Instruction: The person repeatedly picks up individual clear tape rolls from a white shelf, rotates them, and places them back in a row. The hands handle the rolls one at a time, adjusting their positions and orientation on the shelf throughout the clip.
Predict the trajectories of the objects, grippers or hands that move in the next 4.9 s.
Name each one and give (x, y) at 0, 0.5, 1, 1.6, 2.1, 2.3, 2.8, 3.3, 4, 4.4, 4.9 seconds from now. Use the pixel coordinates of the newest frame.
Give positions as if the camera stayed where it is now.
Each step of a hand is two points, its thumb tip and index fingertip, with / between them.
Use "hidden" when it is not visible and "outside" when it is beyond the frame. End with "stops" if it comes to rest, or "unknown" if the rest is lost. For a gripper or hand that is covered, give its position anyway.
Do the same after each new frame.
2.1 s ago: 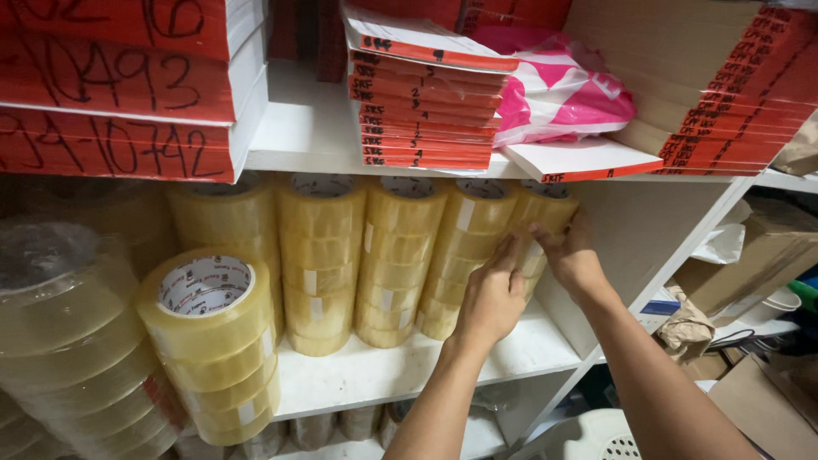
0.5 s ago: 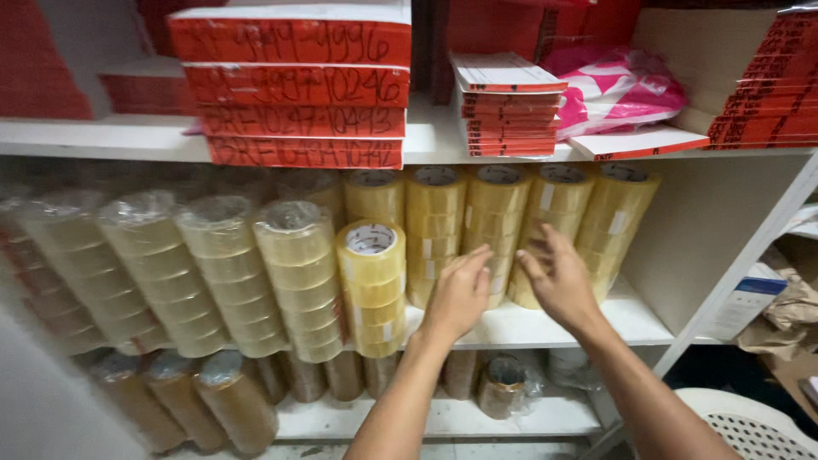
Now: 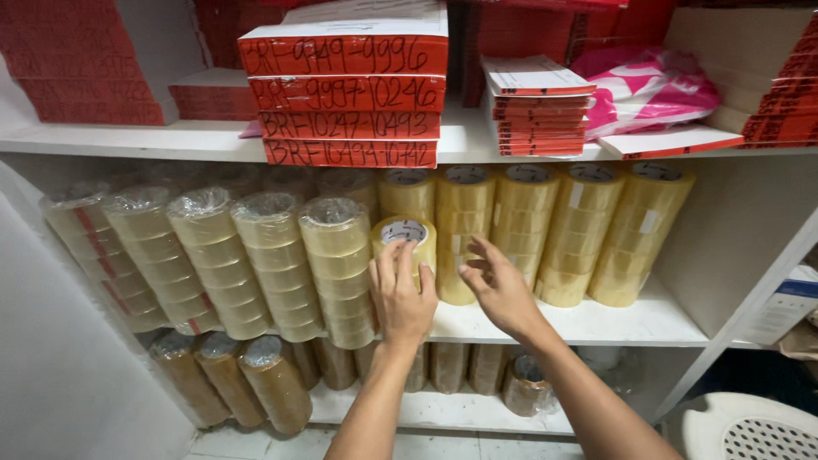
clear yellowish tape roll: (404, 239) (404, 239) (399, 244) (399, 247) (399, 247) (399, 247) (400, 243) (451, 242) (594, 283) (631, 308) (625, 320)
left hand: (421, 264)/(416, 242) (404, 270)/(373, 247) (409, 267)/(371, 253) (426, 271)/(367, 249) (424, 271)/(371, 250) (423, 272)/(370, 251) (423, 265)/(370, 246) (472, 267)/(423, 240) (609, 310)/(562, 272) (640, 339)/(597, 298) (632, 349)/(591, 309)
right hand: (459, 270)/(472, 235) (417, 275)/(441, 232) (388, 274)/(422, 228) (398, 279)/(422, 235) (404, 281)/(421, 234) (405, 276)/(420, 241) (400, 270)/(414, 230) (438, 277)/(480, 223) (578, 313)/(632, 271) (613, 338)/(666, 303) (609, 347)/(658, 318)

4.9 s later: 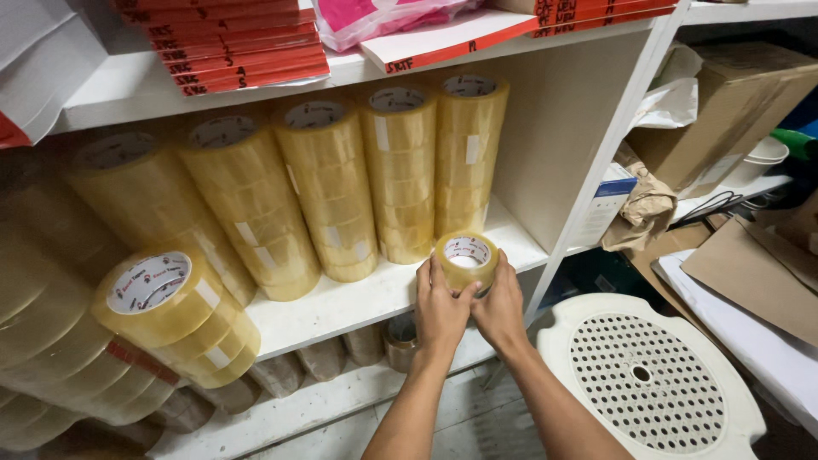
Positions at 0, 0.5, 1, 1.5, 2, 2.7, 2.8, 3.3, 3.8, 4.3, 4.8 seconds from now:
clear yellowish tape roll: (467, 259) (455, 260) (446, 259) (442, 261) (458, 261) (499, 239) (501, 236) (500, 236) (483, 260) stops
left hand: (479, 287)/(434, 255) (460, 286)/(422, 253) (462, 290)/(417, 248) (455, 285)/(416, 250) (461, 279)/(435, 252) (513, 273)/(482, 251) (513, 274)/(489, 256) (505, 278)/(486, 258) (412, 271)/(413, 251) (147, 305)/(144, 290) (156, 336)/(97, 331)
right hand: (457, 292)/(498, 247) (453, 304)/(490, 253) (452, 298)/(482, 259) (444, 292)/(479, 256) (457, 281)/(500, 256) (495, 265)/(542, 241) (502, 266)/(544, 241) (504, 264)/(545, 242) (460, 284)/(489, 247) (288, 326)/(308, 269) (167, 335)/(217, 242)

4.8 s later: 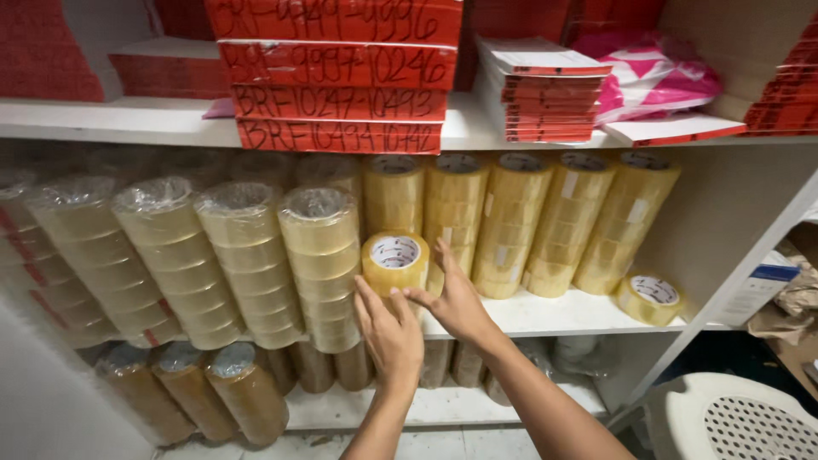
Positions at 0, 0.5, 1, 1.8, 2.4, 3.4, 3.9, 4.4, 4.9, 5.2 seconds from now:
clear yellowish tape roll: (395, 262) (395, 258) (439, 250) (588, 268) (634, 281) (663, 286) (658, 287) stops
left hand: (393, 291)/(356, 278) (397, 289)/(368, 277) (430, 287)/(414, 269) (576, 298)/(561, 276) (617, 326)/(605, 290) (626, 323)/(619, 289) (636, 325)/(613, 294) (628, 328)/(612, 303) (628, 338)/(614, 309) (629, 332)/(611, 301)
right hand: (403, 292)/(438, 238) (401, 284)/(429, 238) (438, 281)/(474, 230) (581, 296)/(626, 266) (625, 301)/(673, 276) (653, 305)/(704, 293) (644, 302)/(683, 297) (645, 313)/(680, 307) (638, 308)/(685, 300) (633, 312)/(683, 306)

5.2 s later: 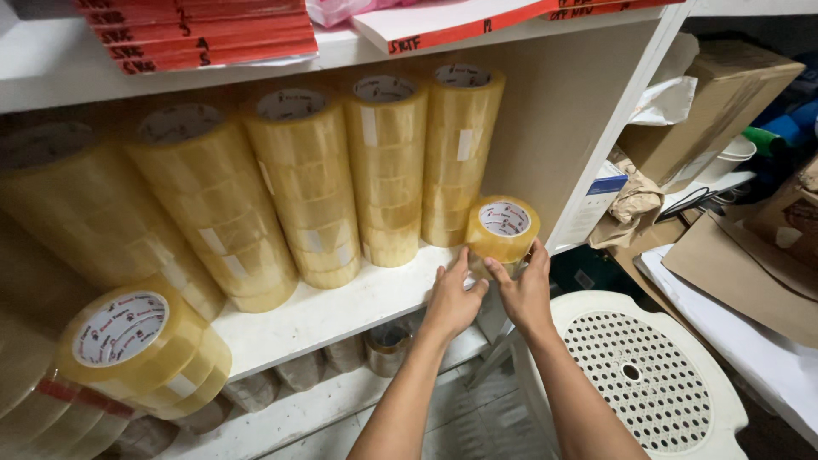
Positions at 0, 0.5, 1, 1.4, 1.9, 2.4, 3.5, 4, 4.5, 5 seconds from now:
clear yellowish tape roll: (129, 341) (129, 341) (129, 341) (129, 341) (129, 341) (129, 341) (129, 341) (129, 341) (121, 330) (141, 324)
left hand: (484, 284)/(465, 249) (495, 286)/(472, 247) (499, 287)/(480, 254) (484, 280)/(475, 252) (441, 287)/(442, 274) (337, 350)/(341, 340) (173, 432)/(152, 374) (158, 427)/(151, 375) (168, 386)/(124, 342) (189, 364)/(154, 349)
right hand: (485, 259)/(533, 237) (486, 254)/(534, 231) (495, 248)/(539, 236) (492, 268)/(538, 242) (489, 292)/(531, 257) (449, 344)/(475, 283) (414, 365)/(426, 298) (464, 349)/(472, 287) (408, 373)/(418, 298) (410, 372)/(415, 301)

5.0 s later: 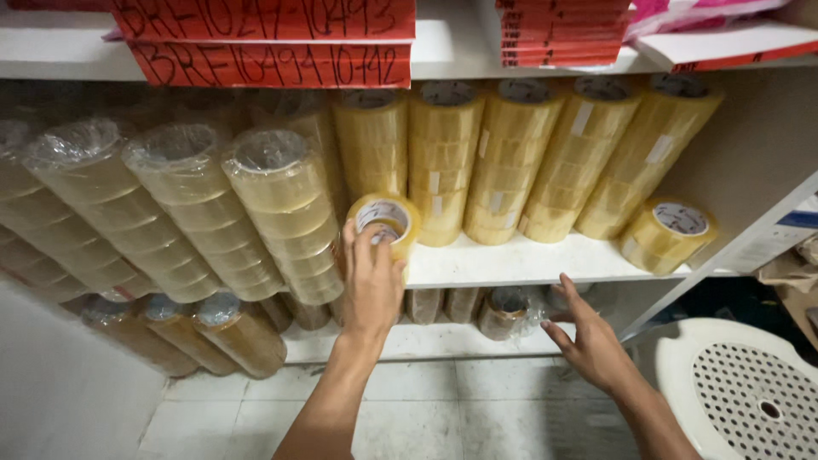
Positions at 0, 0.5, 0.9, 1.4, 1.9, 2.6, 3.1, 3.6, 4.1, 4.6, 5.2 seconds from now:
clear yellowish tape roll: (383, 226) (500, 265) (534, 272) (518, 282) (514, 283) (514, 288) (493, 287) (478, 275) (489, 281) (526, 274) (529, 294)
left hand: (403, 262)/(390, 244) (508, 295)/(485, 269) (525, 312)/(536, 285) (525, 273)/(496, 265) (520, 293)/(515, 271) (490, 257)/(498, 272) (470, 259)/(484, 263) (437, 251)/(458, 252) (466, 258)/(476, 273) (510, 283)/(518, 281) (521, 299)/(523, 297)
right hand: (545, 326)/(563, 272) (520, 317)/(546, 268) (539, 300)/(564, 266) (510, 321)/(541, 272) (533, 287)/(539, 273) (517, 328)/(511, 293) (494, 323)/(499, 276) (514, 312)/(517, 273) (491, 320)/(505, 271) (516, 304)/(555, 253) (538, 291)/(559, 255)

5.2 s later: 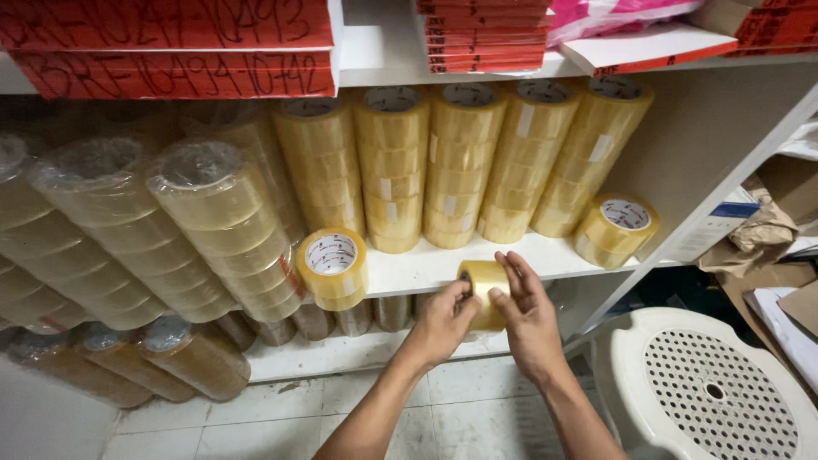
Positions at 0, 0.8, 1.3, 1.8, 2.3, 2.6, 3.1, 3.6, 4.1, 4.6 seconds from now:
clear yellowish tape roll: (486, 294) (487, 277) (466, 263) (478, 279) (478, 278) (477, 276) (476, 275) (499, 271) (518, 272) (562, 262)
left hand: (478, 299)/(481, 296) (481, 285)/(488, 279) (436, 252)/(448, 243) (440, 266)/(452, 257) (453, 262)/(451, 259) (451, 260)/(450, 258) (464, 254)/(453, 257) (469, 264)/(464, 239) (493, 283)/(481, 251) (566, 287)/(528, 240)
right hand: (494, 290)/(513, 254) (485, 278)/(499, 253) (490, 269)/(507, 257) (497, 291)/(511, 262) (506, 275)/(509, 254) (513, 267)/(511, 249) (472, 295)/(502, 252) (480, 306)/(542, 249) (501, 313)/(558, 257) (547, 300)/(599, 247)

